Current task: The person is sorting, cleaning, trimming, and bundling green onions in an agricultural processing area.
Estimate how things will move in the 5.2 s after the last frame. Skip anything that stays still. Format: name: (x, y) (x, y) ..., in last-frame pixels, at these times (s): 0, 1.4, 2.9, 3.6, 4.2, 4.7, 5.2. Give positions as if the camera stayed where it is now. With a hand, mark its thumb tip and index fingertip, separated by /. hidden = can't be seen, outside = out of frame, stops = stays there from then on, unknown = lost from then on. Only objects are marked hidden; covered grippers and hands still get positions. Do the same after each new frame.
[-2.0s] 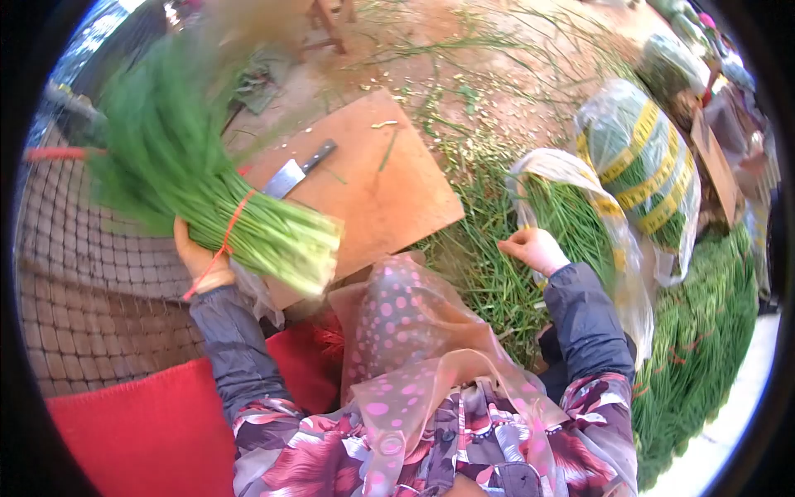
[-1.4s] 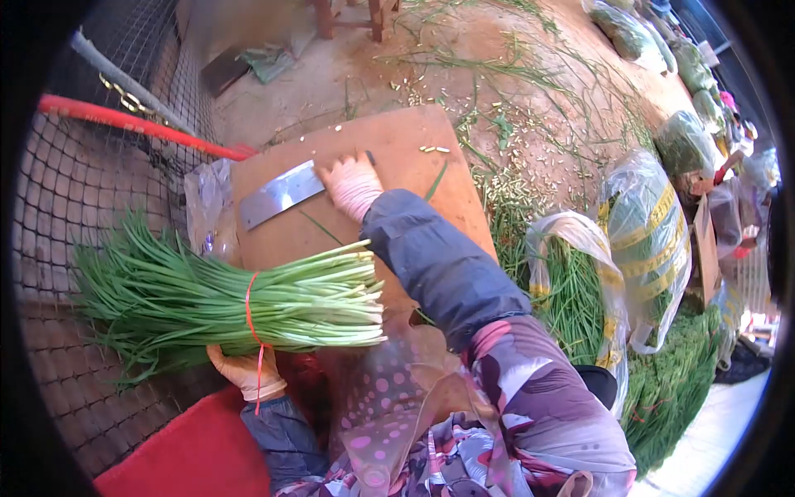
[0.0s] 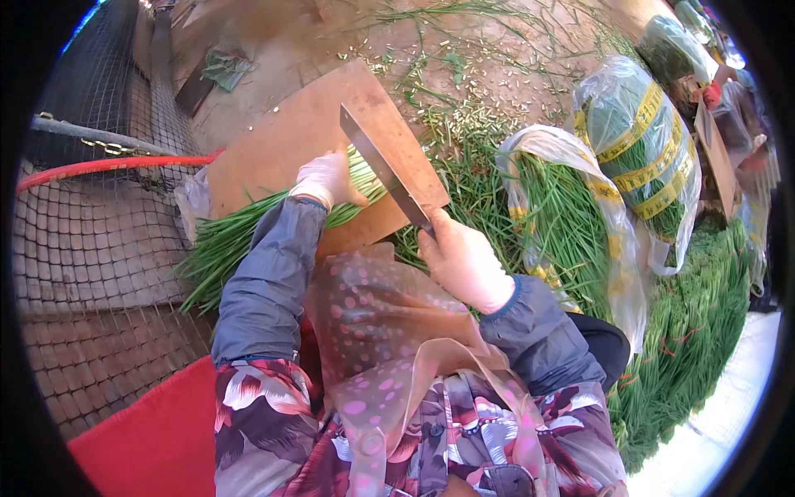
green onion bundle tied with red string: (276, 217) (269, 223) (278, 205) (428, 442) (684, 476) (643, 443) (652, 445)
cleaver with black handle: (388, 174) (320, 120) (266, 165) stops
left hand: (360, 205)/(339, 152) (308, 260)/(275, 190) (307, 242)/(280, 192) (364, 430)/(387, 437) (638, 369)/(694, 376) (457, 262)/(469, 219) (393, 212)/(397, 188)
right hand: (425, 236)/(424, 207) (357, 142)/(343, 125) (436, 124)/(435, 111) (558, 362)/(468, 359) (675, 492)/(691, 463) (627, 432)/(634, 438) (614, 446)/(617, 447)

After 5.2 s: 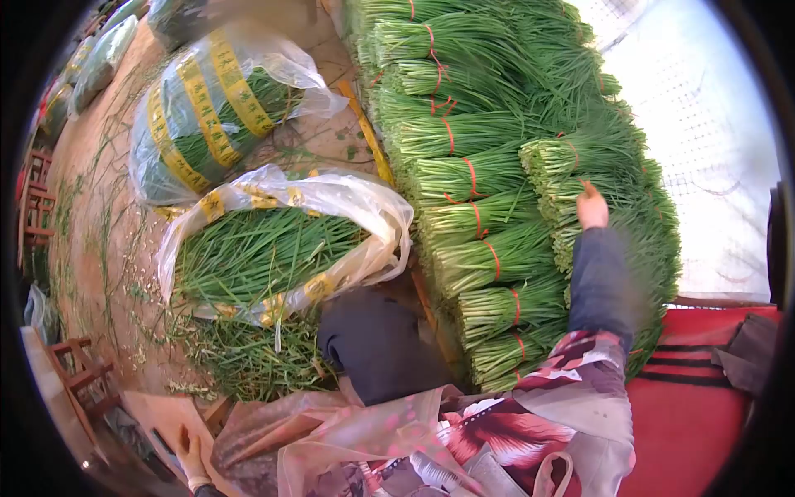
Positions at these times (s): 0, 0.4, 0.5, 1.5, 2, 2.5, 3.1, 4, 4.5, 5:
loose red tying string: hidden hidden hidden hidden hidden hidden (199, 468) (188, 443) stops
untied bunch of green onions: hidden hidden hidden hidden hidden hidden hidden hidden (217, 236) (208, 282)
open plastic bag of green onions with yellow tape: (280, 248) (246, 247) (246, 256) (251, 237) (251, 237) (251, 237) (251, 237) (251, 237) (272, 236) (271, 223)
left hand: (189, 437)/(179, 426) (295, 475)/(291, 473) (303, 470)/(298, 468) (306, 473)/(307, 473) (289, 453)/(291, 456) (298, 475)/(299, 477) (172, 466)/(173, 468) (141, 426)/(128, 421) (167, 287)/(164, 281) (194, 295)/(192, 290)
right hand: (568, 208)/(575, 198) (316, 260)/(321, 258) (264, 289)/(263, 280) (300, 378)/(297, 369) (303, 383)/(302, 375) (295, 379)/(297, 372) (286, 390)/(286, 380) (231, 297)/(198, 265) (234, 250)/(221, 223) (245, 285)/(210, 263)

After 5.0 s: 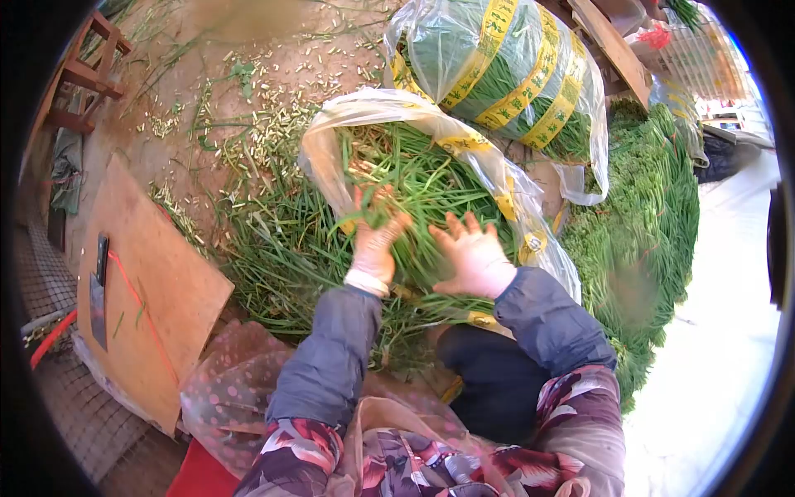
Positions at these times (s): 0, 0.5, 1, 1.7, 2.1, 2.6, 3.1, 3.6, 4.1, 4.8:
untied bunch of green onions: (416, 217) (376, 282) outside outside outside outside outside (253, 477) (250, 477) (254, 492)
left hand: (391, 213)/(366, 187) (313, 260)/(319, 245) unknown
right hand: (450, 267)/(447, 210) (376, 309)/(371, 208) unknown

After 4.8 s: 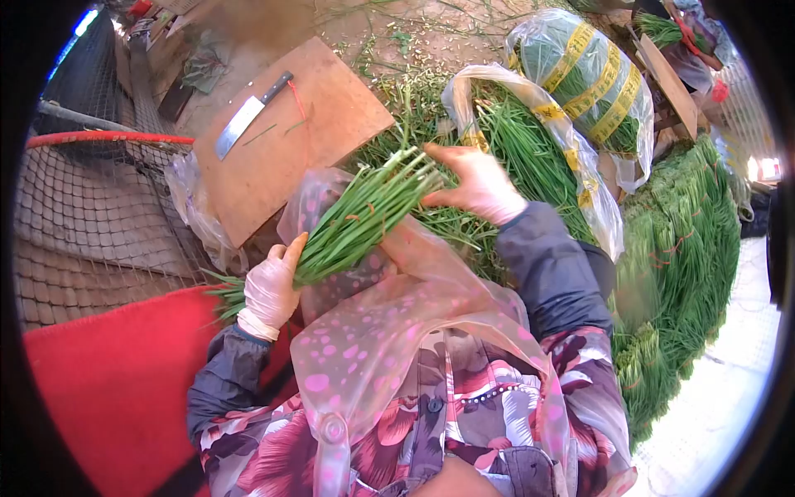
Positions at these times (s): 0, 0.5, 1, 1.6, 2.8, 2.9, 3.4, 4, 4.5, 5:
untied bunch of green onions: (348, 230) (330, 245) (333, 244) (337, 252) (333, 233) (338, 226) (362, 230) (366, 236) (368, 232) (377, 218)
left hand: (296, 278)/(306, 235) (281, 282)/(277, 242) (286, 280)/(300, 237) (285, 281)/(305, 240) (309, 299)/(304, 265) (315, 303)/(313, 270) (336, 312)/(341, 280) (328, 287)/(320, 245) (328, 281)/(317, 238) (333, 275)/(327, 230)
right hand: (413, 196)/(409, 161) (490, 184)/(498, 172) (377, 173)/(371, 181) (446, 140)/(443, 138) (515, 196)/(514, 190) (481, 189)/(488, 164) (523, 112)/(503, 124) (444, 155)/(440, 161) (458, 166)/(448, 149) (458, 149)/(449, 130)

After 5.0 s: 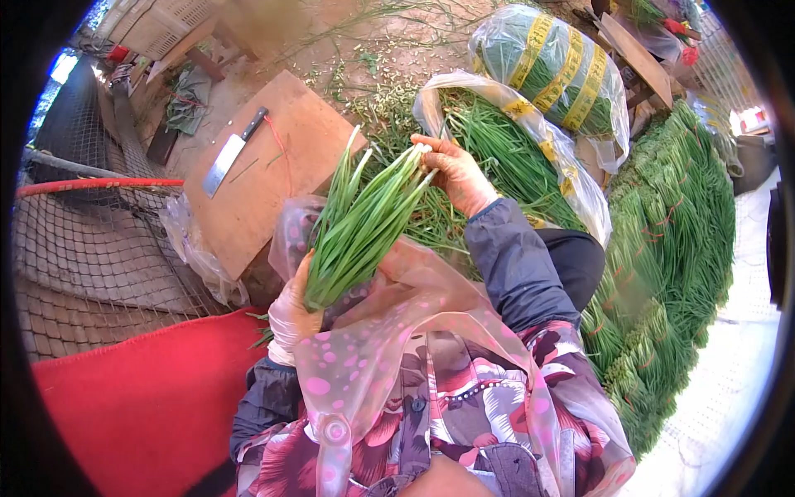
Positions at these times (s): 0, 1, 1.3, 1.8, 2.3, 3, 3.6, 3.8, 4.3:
untied bunch of green onions: (354, 234) (312, 232) (318, 227) (316, 221) (290, 208) (510, 143) (433, 218) (434, 210) (423, 225)
left hand: (322, 293)/(309, 251) (295, 305)/(313, 299) (309, 283)/(320, 296) (318, 281)/(327, 287) (300, 280)/(307, 274) (388, 260)/(398, 196) (391, 150)/(398, 122) (397, 153)/(404, 119) (428, 187)/(437, 146)
right hand: (421, 158)/(412, 142) (426, 177)/(418, 161) (427, 177)/(414, 196) (411, 203)/(407, 175) (493, 189)/(498, 179) (528, 114)/(474, 91) (446, 204)/(416, 182) (441, 211)/(427, 184) (438, 228)/(419, 210)

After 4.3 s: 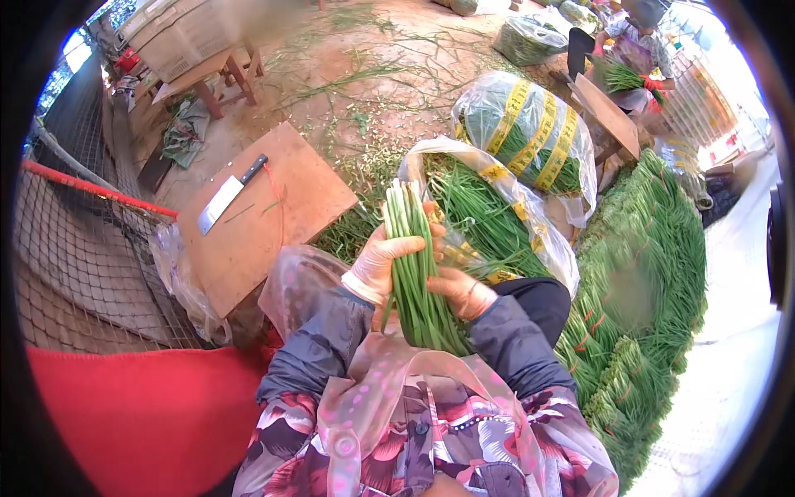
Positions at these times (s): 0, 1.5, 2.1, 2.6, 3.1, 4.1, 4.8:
untied bunch of green onions: (415, 273) (395, 280) (356, 182) (455, 227) (426, 212) (412, 205) (446, 233)
left hand: (422, 241)/(429, 207) (369, 203)/(365, 183) (296, 104)/(287, 95) (451, 338)/(483, 329) (432, 285)/(443, 275) (430, 246)/(426, 236) (379, 253)/(380, 238)
right hand: (427, 276)/(409, 261) (449, 86)/(436, 98) (447, 296)/(440, 300) (468, 239)/(426, 219) (427, 237)/(398, 223) (465, 286)/(454, 287) (430, 240)/(397, 251)

